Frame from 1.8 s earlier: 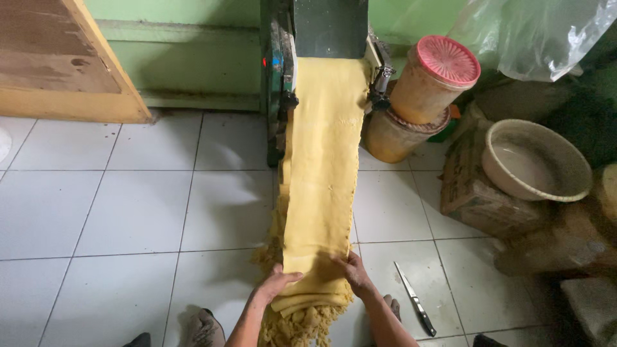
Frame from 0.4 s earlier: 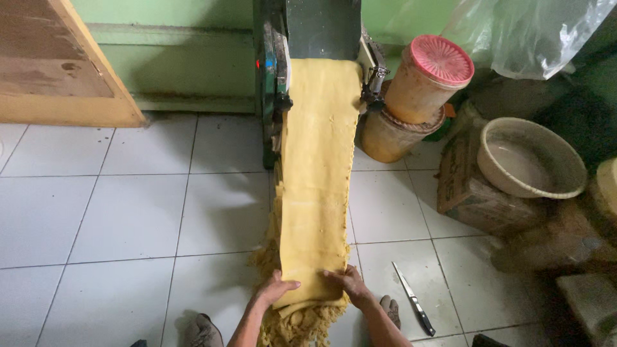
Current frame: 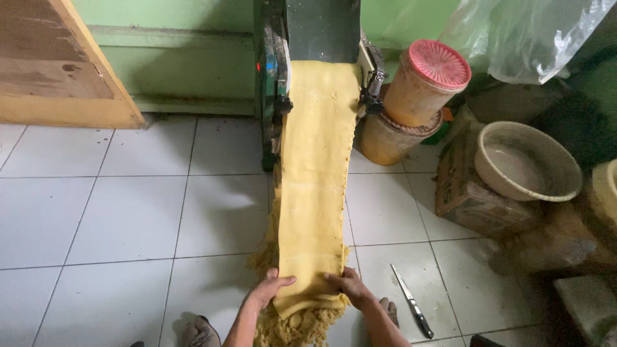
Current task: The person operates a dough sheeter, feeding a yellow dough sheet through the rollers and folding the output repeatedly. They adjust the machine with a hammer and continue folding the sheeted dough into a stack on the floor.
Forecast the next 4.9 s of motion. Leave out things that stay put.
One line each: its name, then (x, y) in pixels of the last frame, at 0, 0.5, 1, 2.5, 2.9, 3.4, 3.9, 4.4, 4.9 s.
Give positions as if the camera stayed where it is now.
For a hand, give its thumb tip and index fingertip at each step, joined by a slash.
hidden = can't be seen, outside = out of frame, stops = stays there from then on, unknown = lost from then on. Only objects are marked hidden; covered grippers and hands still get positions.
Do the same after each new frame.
yellow dough sheet: (315, 183) (318, 176) (320, 180) (319, 174) (321, 173) stops
left hand: (296, 280)/(279, 270) (298, 270)/(294, 260) (299, 285)/(299, 276) (295, 273)/(293, 266) (288, 260)/(283, 261) (283, 249)/(284, 252) (295, 268)/(289, 262) (278, 255)/(270, 251) (288, 78)/(304, 94)
right hand: (326, 275)/(323, 275) (329, 266)/(328, 264) (328, 274)/(328, 274) (320, 276)/(320, 277) (316, 279)/(326, 258) (309, 270)/(315, 260) (302, 306)/(299, 295) (301, 303)/(301, 296) (305, 289)/(300, 286)

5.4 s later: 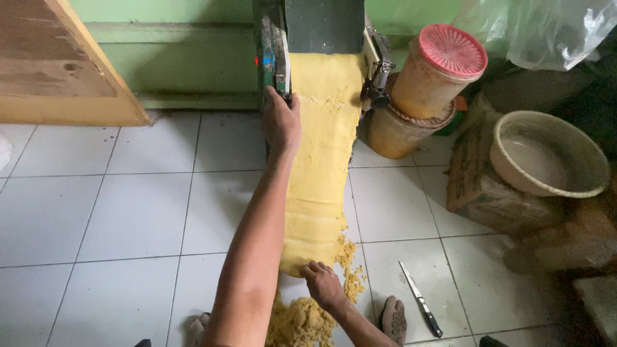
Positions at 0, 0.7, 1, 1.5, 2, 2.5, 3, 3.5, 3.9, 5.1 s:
yellow dough sheet: (320, 166) (320, 162) (319, 158) (321, 155) (321, 155) (325, 146) (325, 136) (324, 129) (321, 135) hidden
left hand: (294, 94)/(270, 88) (283, 100)/(279, 95) (281, 99)/(278, 93) (282, 98)/(279, 93) (298, 116)/(272, 104) (309, 188)/(307, 181) (304, 110)/(277, 86) (286, 85)/(287, 98) (273, 84)/(286, 97) (275, 210)/(277, 212)
right hand: (308, 278)/(302, 273) (312, 262)/(306, 257) (309, 253)/(303, 248) (312, 238)/(304, 232) (313, 226)/(305, 218) (327, 217)/(322, 212) (327, 197)/(319, 188) (326, 169)/(318, 159) (327, 143)/(319, 133) unknown

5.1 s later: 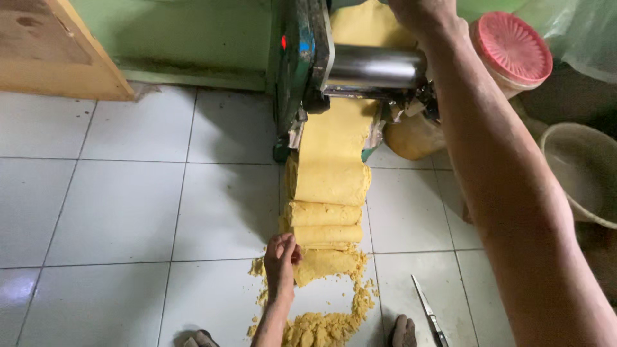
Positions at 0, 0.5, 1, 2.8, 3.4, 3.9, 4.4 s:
left hand: (290, 237)/(291, 237) (292, 242)/(291, 242) (334, 244)/(330, 242) outside outside outside outside

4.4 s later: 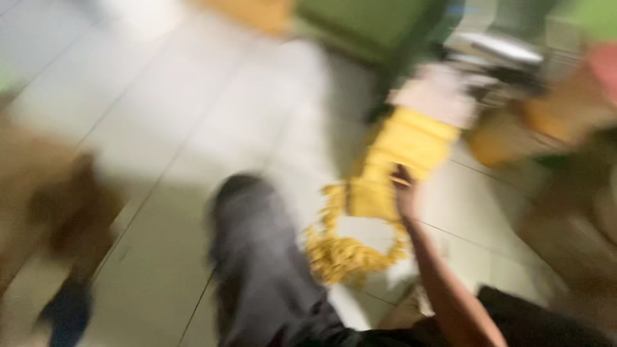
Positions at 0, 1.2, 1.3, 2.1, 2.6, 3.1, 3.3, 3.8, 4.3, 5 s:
left hand: (143, 186)/(138, 178) outside outside outside/(616, 84) outside outside outside/(614, 83) outside/(609, 81) outside/(614, 79) outside
right hand: (398, 175)/(404, 159) outside outside outside outside outside outside outside outside outside

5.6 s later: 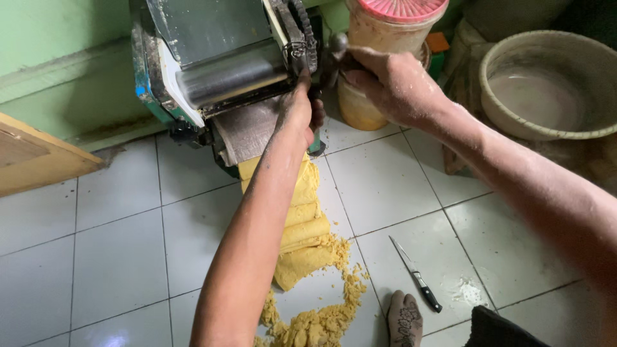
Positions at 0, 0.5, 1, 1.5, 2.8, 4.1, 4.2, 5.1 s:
dark ball-peen hammer: (344, 64) (357, 59) (354, 81) (425, 231) stops
left hand: (304, 71)/(312, 92) (304, 73)/(310, 93) (301, 69)/(308, 90) (281, 169)/(281, 170) (216, 263)/(216, 261) (245, 287)/(242, 284) (244, 288)/(241, 285) (269, 255)/(271, 255)
right hand: (349, 75)/(342, 54) (358, 73)/(359, 50) (360, 94)/(359, 76) (418, 220)/(420, 230) (289, 199)/(289, 193) (292, 188)/(296, 164) (297, 192)/(304, 168) (341, 223)/(332, 223)

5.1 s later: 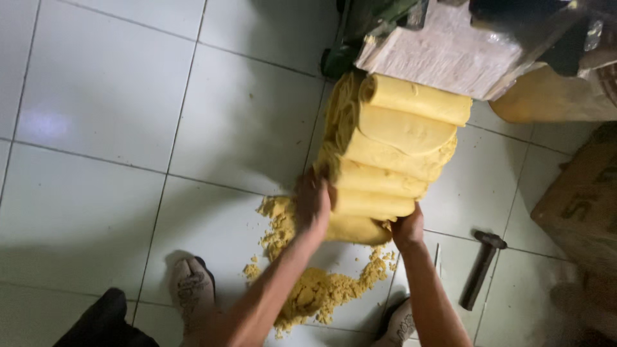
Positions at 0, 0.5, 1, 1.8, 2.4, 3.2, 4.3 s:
yellow dough sheet: (390, 156) (386, 169) (387, 158) (376, 162) (375, 174) (374, 189) (372, 190)
left hand: (323, 174)/(317, 170) (333, 195)/(329, 203) (311, 208)/(346, 218) (338, 238)/(307, 213) (349, 254)/(345, 236) (344, 259)/(345, 244) (330, 293)/(344, 279)
right hand: (413, 190)/(399, 181) (421, 203)/(398, 203) (412, 251)/(425, 226) (358, 220)/(375, 191) (366, 212)/(379, 183) (374, 271)/(364, 243) (373, 182)/(385, 149)

